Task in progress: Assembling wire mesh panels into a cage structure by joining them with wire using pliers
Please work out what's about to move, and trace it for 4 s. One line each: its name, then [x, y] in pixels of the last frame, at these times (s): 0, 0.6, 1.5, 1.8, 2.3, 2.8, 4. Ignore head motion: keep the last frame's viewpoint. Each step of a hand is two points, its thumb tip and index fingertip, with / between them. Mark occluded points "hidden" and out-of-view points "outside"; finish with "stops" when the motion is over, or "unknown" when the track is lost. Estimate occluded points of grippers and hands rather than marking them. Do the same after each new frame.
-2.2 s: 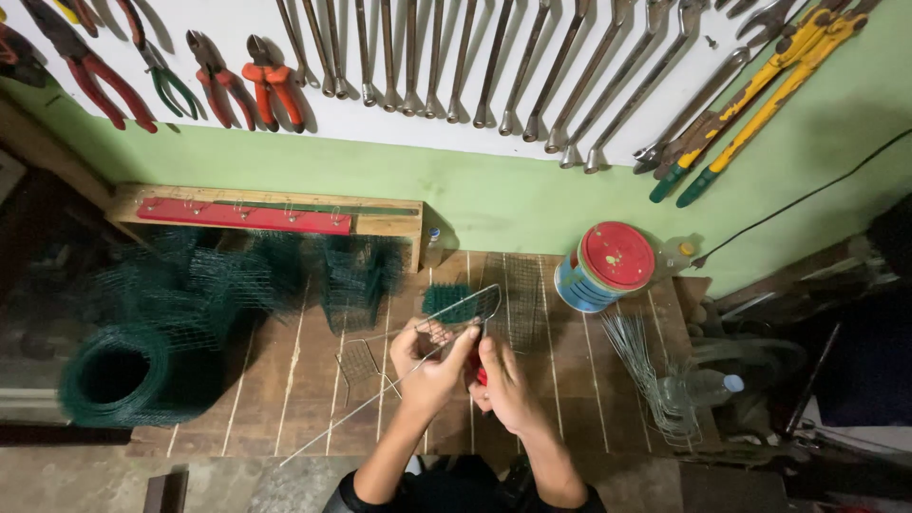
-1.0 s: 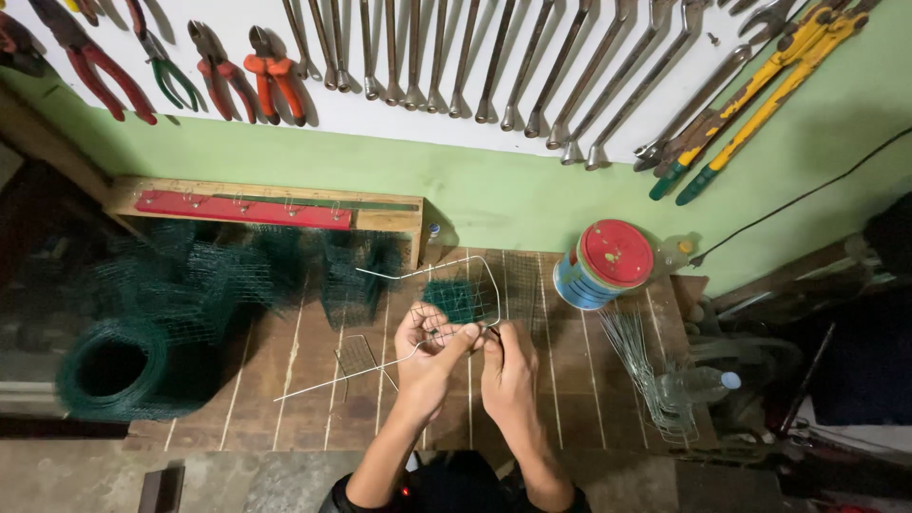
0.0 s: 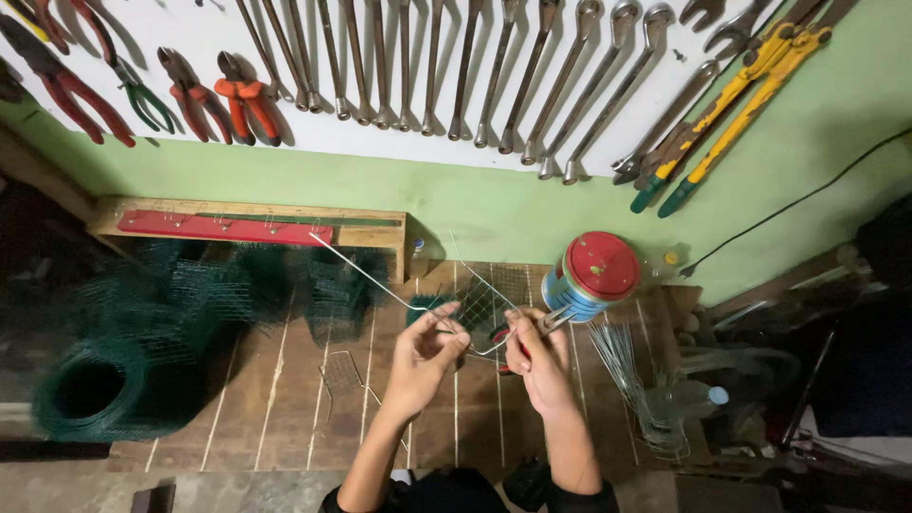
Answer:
bent wire frame with mesh panel: [473, 313] [487, 297] [492, 302] [488, 303] [487, 304] [489, 306] [468, 302]
red-handled pliers: [533, 336] [539, 343] [542, 345] [539, 346] [543, 351] [549, 354] [523, 340]
left hand: [464, 339]/[459, 310] [469, 316]/[473, 290] [502, 339]/[495, 310] [499, 339]/[490, 312] [496, 338]/[488, 316] [498, 340]/[490, 321] [480, 338]/[474, 322]
right hand: [528, 322]/[511, 317] [515, 340]/[510, 330] [516, 338]/[522, 328] [514, 339]/[519, 330] [512, 340]/[524, 317] [513, 343]/[525, 318] [500, 332]/[504, 339]

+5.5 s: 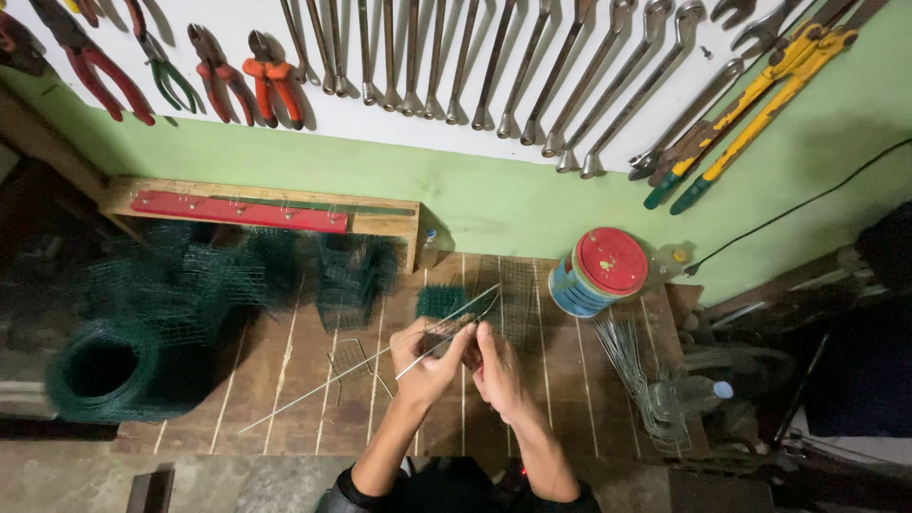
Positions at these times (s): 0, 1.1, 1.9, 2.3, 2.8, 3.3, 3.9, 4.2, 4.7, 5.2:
red-handled pliers: [477, 348] [497, 321] [484, 335] [491, 329] [491, 335] [489, 332] [485, 337] stops
left hand: [467, 327]/[457, 328] [453, 335]/[451, 310] [458, 341]/[439, 327] [461, 344]/[446, 326] [470, 352]/[453, 333] [465, 350]/[453, 331] [466, 346]/[441, 341] stops
right hand: [490, 326]/[476, 363] [469, 341]/[488, 310] [468, 342]/[482, 329] [475, 347]/[484, 322] [486, 344]/[480, 334] [477, 353]/[482, 325] [483, 345]/[483, 328] [476, 341]/[481, 327] [480, 342]/[485, 323] [475, 343]/[481, 334]

